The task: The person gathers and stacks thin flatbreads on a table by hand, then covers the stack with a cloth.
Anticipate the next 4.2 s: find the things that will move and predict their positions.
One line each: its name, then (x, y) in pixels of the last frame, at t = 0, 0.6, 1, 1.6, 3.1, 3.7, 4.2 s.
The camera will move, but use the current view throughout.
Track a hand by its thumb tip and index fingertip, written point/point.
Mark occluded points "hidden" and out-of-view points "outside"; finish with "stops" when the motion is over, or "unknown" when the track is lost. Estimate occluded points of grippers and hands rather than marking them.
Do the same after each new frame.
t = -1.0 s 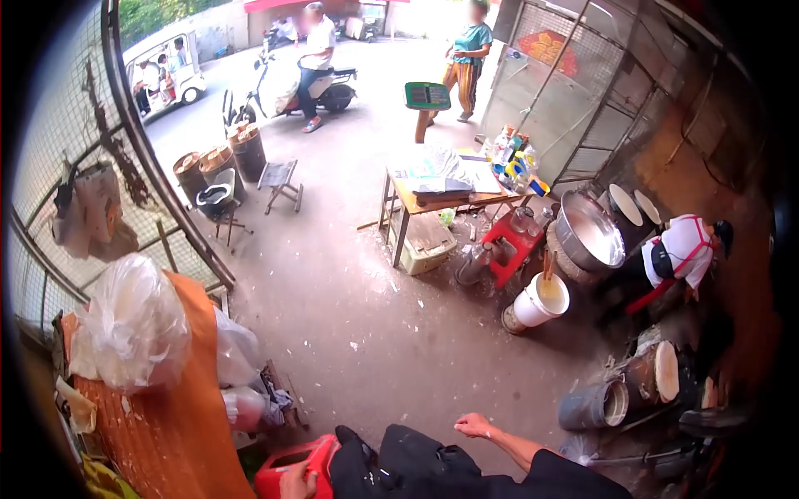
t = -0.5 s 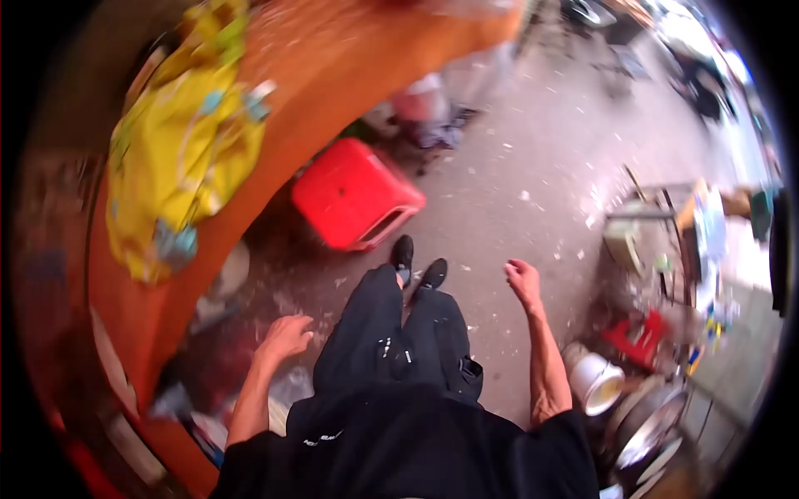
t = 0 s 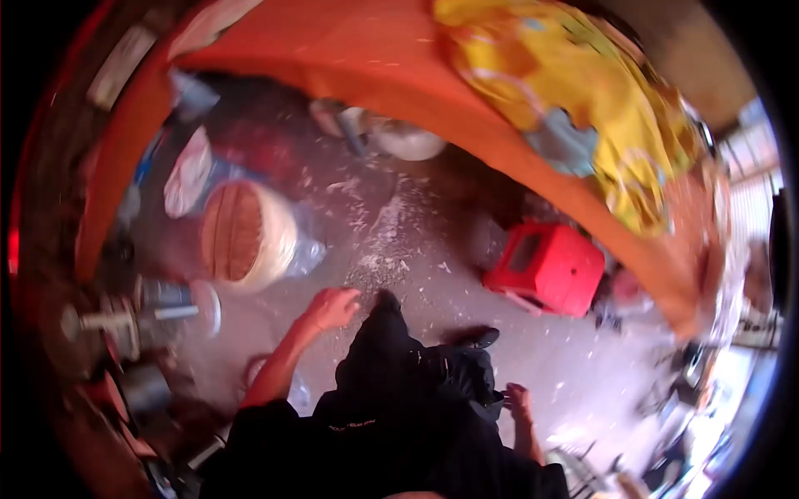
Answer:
left hand: (358, 307)/(360, 292) (268, 239)/(264, 230) (255, 191)/(252, 192) (197, 124)/(196, 124) (157, 139)/(157, 143) (150, 131)/(152, 132) (132, 172)/(134, 172)
right hand: (510, 385)/(506, 386) (398, 146)/(399, 140) (302, 41)/(301, 28) (285, 35)/(289, 22) (169, 52)/(167, 46) (139, 99)/(139, 100) (126, 128)/(125, 129)

